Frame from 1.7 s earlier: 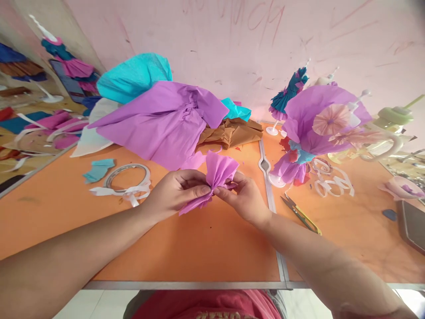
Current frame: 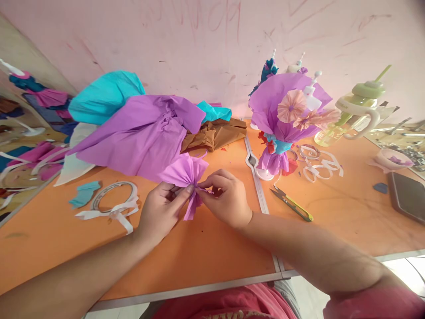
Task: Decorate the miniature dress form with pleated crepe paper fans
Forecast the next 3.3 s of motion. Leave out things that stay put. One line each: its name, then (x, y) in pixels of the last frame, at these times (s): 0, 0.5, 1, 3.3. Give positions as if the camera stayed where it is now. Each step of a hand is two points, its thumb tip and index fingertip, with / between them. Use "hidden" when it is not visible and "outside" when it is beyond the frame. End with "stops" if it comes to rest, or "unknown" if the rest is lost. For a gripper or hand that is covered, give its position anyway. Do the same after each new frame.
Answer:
left hand: (195, 188)/(189, 195) (190, 187)/(193, 183) stops

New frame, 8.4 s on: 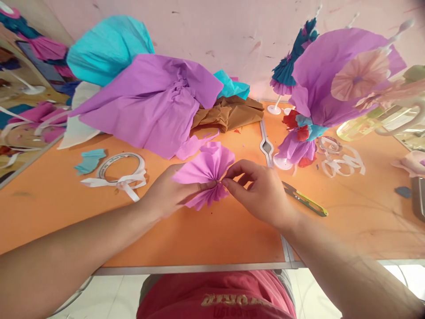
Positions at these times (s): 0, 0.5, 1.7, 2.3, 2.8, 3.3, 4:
small purple pleated crepe paper fan: (212, 180) (213, 188) (221, 186) (217, 190) (215, 189) (227, 176) (218, 173)
right hand: (225, 182)/(226, 181) (209, 198)/(224, 193) unknown

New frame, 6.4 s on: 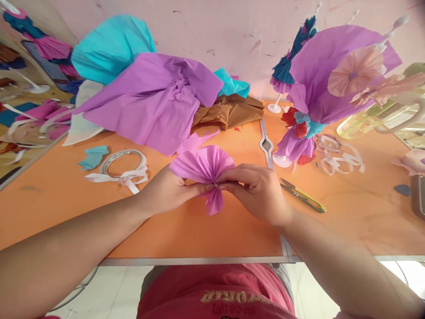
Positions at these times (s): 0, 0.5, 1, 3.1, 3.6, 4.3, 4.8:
left hand: (216, 185)/(215, 177) (214, 187)/(217, 176) (213, 183)/(218, 180) (216, 178)/(218, 172) (216, 179)/(217, 174) (211, 179)/(220, 176) (215, 177)/(213, 179)
right hand: (220, 183)/(215, 185) (221, 183)/(223, 181) (220, 185)/(231, 172) (223, 178)/(220, 177) (226, 171)/(227, 173) (231, 169)/(229, 168) (227, 182)/(220, 175)

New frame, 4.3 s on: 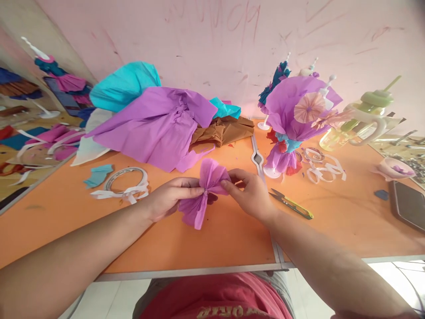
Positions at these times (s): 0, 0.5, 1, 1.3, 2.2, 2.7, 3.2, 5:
small purple pleated crepe paper fan: (205, 191) (208, 188) (204, 189) (208, 193) (212, 177) (206, 183) (212, 189) (298, 159)
left hand: (206, 191)/(214, 188) (210, 189)/(208, 191) (204, 187)/(210, 183) (208, 191)/(209, 184) (211, 191)/(214, 182) (205, 181)/(207, 179) (210, 191)/(210, 186) unknown
right hand: (223, 181)/(221, 181) (221, 193)/(214, 187) (218, 189)/(214, 192) (222, 186)/(217, 185) (227, 183)/(225, 184) (214, 191)/(215, 184) (217, 189)/(216, 181) (297, 163)/(293, 164)

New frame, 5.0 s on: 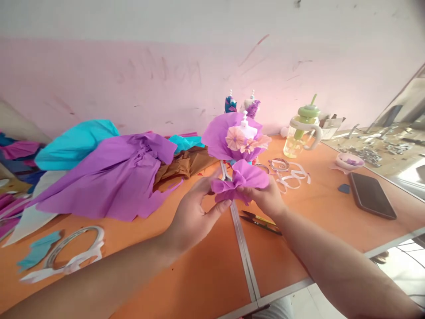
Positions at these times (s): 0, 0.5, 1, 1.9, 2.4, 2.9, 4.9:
small purple pleated crepe paper fan: (239, 182) (253, 168) (251, 165) (251, 173) (248, 173) (250, 168) (255, 170)
right hand: (236, 187)/(239, 186) (255, 172)/(255, 170) (253, 169)/(253, 168) (250, 173)/(254, 165) (246, 175)/(252, 173) (257, 166)/(259, 166) (260, 176)/(261, 162)

